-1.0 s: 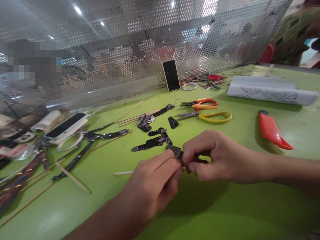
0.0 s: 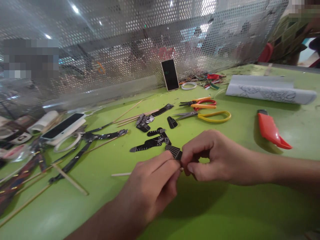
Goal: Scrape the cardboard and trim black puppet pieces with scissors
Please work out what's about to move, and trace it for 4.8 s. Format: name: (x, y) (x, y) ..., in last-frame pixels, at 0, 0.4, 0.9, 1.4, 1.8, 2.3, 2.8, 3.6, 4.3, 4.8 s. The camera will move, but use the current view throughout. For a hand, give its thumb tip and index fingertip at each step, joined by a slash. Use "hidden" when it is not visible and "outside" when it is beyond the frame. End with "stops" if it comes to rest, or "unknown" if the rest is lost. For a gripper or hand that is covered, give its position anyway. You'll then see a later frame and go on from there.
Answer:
thin bamboo stick: (129, 174) (127, 176) (125, 182) (120, 188) (117, 193) (116, 191) (115, 198) (120, 189) (121, 183) (124, 176)
left hand: (176, 172)/(180, 182) (175, 171)/(182, 175) (174, 173)/(180, 177) (173, 171)/(181, 178) (171, 170)/(180, 179) (171, 168)/(179, 179) (172, 170)/(178, 181) (173, 169)/(180, 176) (171, 165)/(182, 169) (169, 168)/(183, 167)
right hand: (192, 169)/(188, 179) (191, 169)/(191, 176) (192, 170)/(194, 177) (190, 166)/(188, 174) (191, 162)/(186, 174) (188, 162)/(184, 173) (187, 165)/(182, 174) (188, 165)/(182, 172) (186, 164)/(184, 171) (183, 163)/(184, 172)

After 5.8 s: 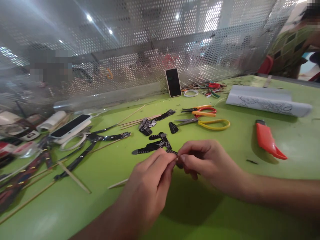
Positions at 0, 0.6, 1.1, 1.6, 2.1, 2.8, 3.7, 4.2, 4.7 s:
thin bamboo stick: (125, 181) (126, 181) (125, 182) (125, 184) (121, 177) (122, 176) (118, 183) (116, 189) (115, 186)
left hand: (173, 164)/(182, 167) (172, 164)/(185, 166) (168, 169)/(181, 165) (171, 172)/(183, 165) (166, 170)/(170, 184) (169, 170)/(184, 170) (167, 172)/(180, 177) (170, 171)/(178, 177) (171, 178)/(180, 174)
right hand: (183, 161)/(179, 166) (185, 162)/(179, 168) (185, 164)/(181, 173) (183, 164)/(182, 173) (186, 167)/(184, 180) (185, 168)/(180, 175) (182, 170)/(179, 177) (183, 171)/(178, 178) (181, 166)/(181, 175)

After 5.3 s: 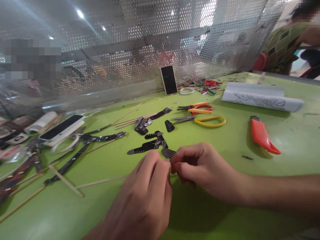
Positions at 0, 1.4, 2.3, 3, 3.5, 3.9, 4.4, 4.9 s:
thin bamboo stick: (122, 177) (111, 182) (115, 179) (110, 185) (115, 188) (100, 189) (113, 183) (119, 170)
left hand: (163, 173)/(170, 185) (163, 167)/(165, 177) (163, 170)/(175, 170) (165, 172)/(170, 161) (163, 174)/(171, 166) (168, 175)/(171, 168) (166, 178)/(176, 169) (165, 162)/(174, 158)
right hand: (178, 169)/(173, 175) (182, 167)/(181, 177) (179, 164)/(177, 172) (178, 164)/(175, 172) (179, 164)/(177, 172) (176, 165)/(177, 175) (177, 165)/(175, 174) (176, 154)/(177, 164)

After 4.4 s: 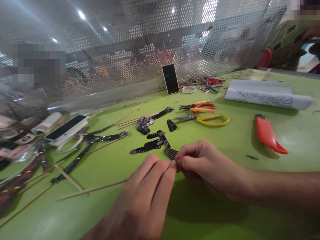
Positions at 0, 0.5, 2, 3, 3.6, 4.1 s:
thin bamboo stick: (116, 183) (122, 170) (129, 159) (128, 162) (126, 160) (107, 169)
left hand: (169, 178)/(179, 169) (167, 162)/(177, 159) (164, 166)/(169, 169) (170, 173)/(167, 180) (166, 158)/(171, 161) (161, 150)/(167, 148)
right hand: (180, 165)/(178, 174) (179, 155)/(179, 164) (192, 112)/(190, 113) (209, 98)/(208, 99) (203, 115)/(199, 109) unknown

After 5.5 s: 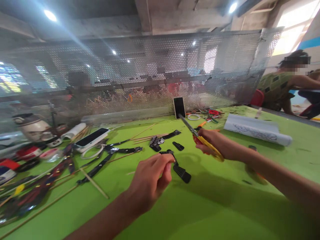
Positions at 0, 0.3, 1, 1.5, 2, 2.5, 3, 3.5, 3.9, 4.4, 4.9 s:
scissors with red and yellow handles: (198, 137) (197, 152) (190, 165) (190, 165) (191, 165) (192, 163) (194, 163) (195, 159) (199, 154) (196, 157) (196, 156)
left hand: (170, 165)/(177, 164) (172, 169)/(180, 167) (175, 175)/(174, 188) (177, 174)/(173, 186) (175, 175)/(172, 187) (174, 171)/(172, 184) (174, 172)/(174, 183) (175, 166)/(178, 172) (175, 164)/(177, 173) (175, 164)/(173, 179) (173, 164)/(179, 173)
right hand: (196, 147)/(200, 143) (192, 168)/(192, 147) (188, 186)/(193, 157) (188, 186)/(193, 157) (188, 187)/(194, 160) (187, 183)/(194, 160) (189, 178)/(195, 161) (191, 172)/(197, 157) (192, 170)/(199, 153) (191, 173)/(196, 155) (190, 173)/(196, 153)

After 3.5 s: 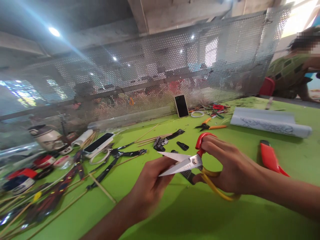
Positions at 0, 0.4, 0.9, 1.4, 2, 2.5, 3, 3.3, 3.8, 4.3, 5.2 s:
left hand: (178, 170)/(181, 176) (177, 168)/(180, 176) (178, 168)/(176, 184) (176, 167)/(183, 176) (177, 172)/(190, 173) (178, 169)/(186, 179) (175, 169)/(187, 175) (176, 168)/(184, 175) (178, 169)/(176, 187) (177, 170)/(175, 185) (174, 170)/(183, 174)

